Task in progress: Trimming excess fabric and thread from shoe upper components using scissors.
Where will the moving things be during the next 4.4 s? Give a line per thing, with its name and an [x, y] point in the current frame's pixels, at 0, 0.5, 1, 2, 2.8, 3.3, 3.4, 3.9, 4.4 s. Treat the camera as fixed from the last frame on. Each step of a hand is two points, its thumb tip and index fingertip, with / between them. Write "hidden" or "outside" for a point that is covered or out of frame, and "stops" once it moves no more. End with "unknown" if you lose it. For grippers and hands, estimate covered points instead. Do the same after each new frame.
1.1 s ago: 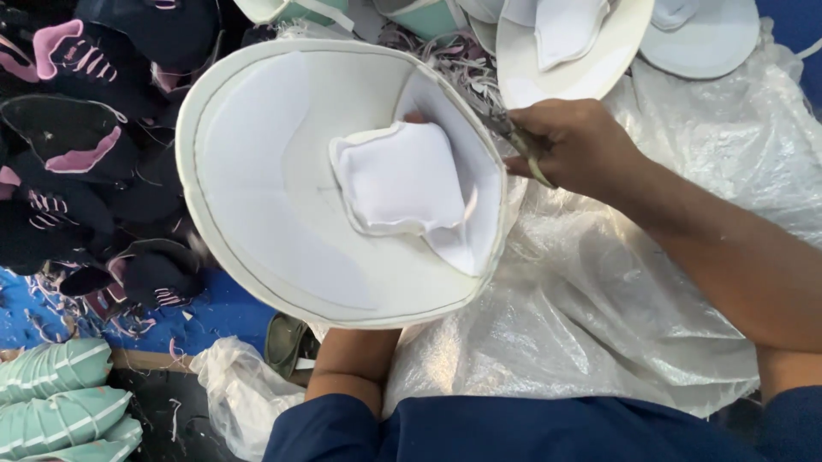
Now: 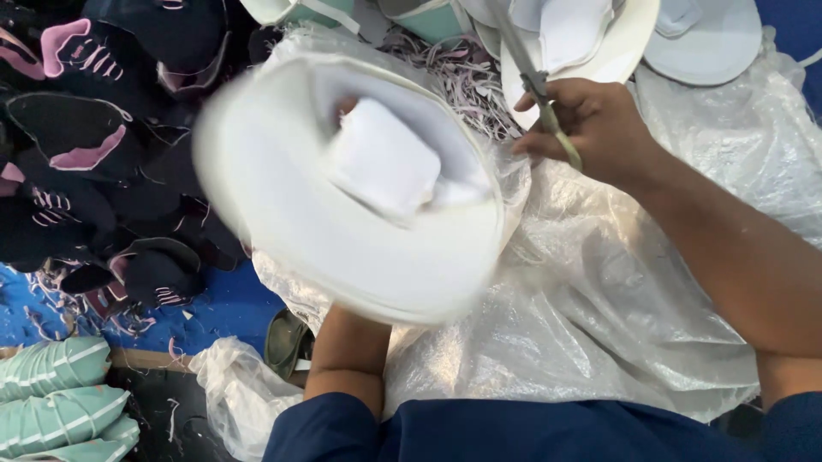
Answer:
brass-handled scissors: [539, 92] [534, 123] [515, 117] [579, 57] outside outside outside outside outside
mint and white shoe upper: [349, 186] [356, 229] [421, 205] [375, 128] outside stops
mint and white shoe upper: [578, 45] [578, 45] [578, 45] [578, 45] [578, 45] [578, 45] [578, 45] [591, 72] [547, 105]
left hand: [413, 218]/[404, 186] [404, 212]/[396, 185] [399, 210]/[396, 187] [383, 150]/[387, 129] [418, 78]/[429, 23] [459, 182]/[457, 163] [461, 179]/[458, 163] stops
right hand: [520, 146]/[517, 111] [519, 176]/[529, 105] [520, 160]/[527, 108] [551, 109]/[568, 62] outside outside outside [689, 38]/[745, 16] [665, 36]/[708, 9]

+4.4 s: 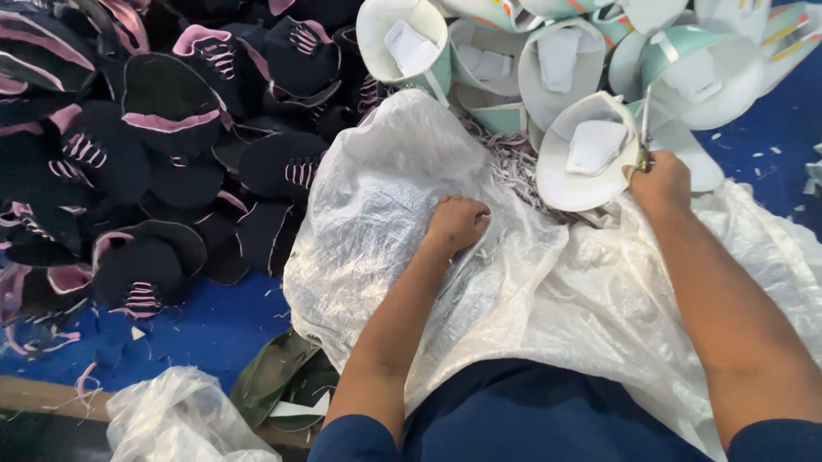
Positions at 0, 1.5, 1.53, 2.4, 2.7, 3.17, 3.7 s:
brass-handled scissors: [643, 148] [555, 173] [556, 171] [552, 199] [610, 157] [569, 173] [554, 181]
mint and white shoe upper: [588, 151] [456, 194] [442, 188] [441, 157] [467, 172] [471, 162] [478, 163]
left hand: [485, 221]/[486, 214] [458, 173]/[455, 160] [457, 172]/[454, 160] [444, 170]/[448, 171] [436, 180]/[439, 178] [439, 167]/[430, 157] [445, 165]/[435, 153]
right hand: [623, 168]/[644, 162] [555, 196]/[545, 185] [556, 196]/[548, 183] [554, 213]/[554, 193] [588, 182]/[597, 167] [557, 209]/[579, 161] [557, 208]/[562, 170]

